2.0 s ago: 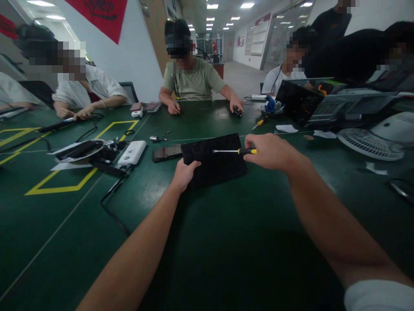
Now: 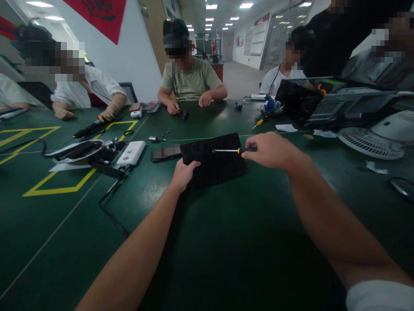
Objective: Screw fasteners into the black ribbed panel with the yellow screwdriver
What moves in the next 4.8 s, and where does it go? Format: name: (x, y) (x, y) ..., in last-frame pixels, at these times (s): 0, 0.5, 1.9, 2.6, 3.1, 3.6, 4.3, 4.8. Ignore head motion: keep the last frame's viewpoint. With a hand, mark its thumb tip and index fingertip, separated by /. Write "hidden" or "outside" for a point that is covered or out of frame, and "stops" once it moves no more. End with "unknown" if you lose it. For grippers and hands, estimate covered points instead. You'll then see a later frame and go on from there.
right hand: (243, 153)/(248, 154) (243, 152)/(248, 154) (244, 149)/(246, 143) (242, 148)/(246, 146) (242, 148)/(250, 151) stops

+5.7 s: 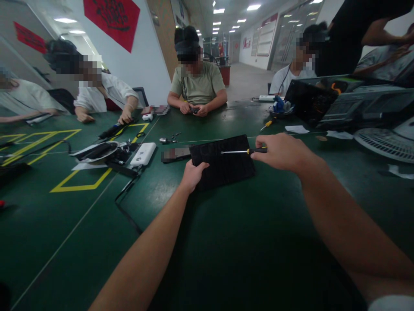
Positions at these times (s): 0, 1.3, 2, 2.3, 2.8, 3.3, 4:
yellow and black screwdriver: (248, 151) (253, 144) (252, 150) (249, 151) stops

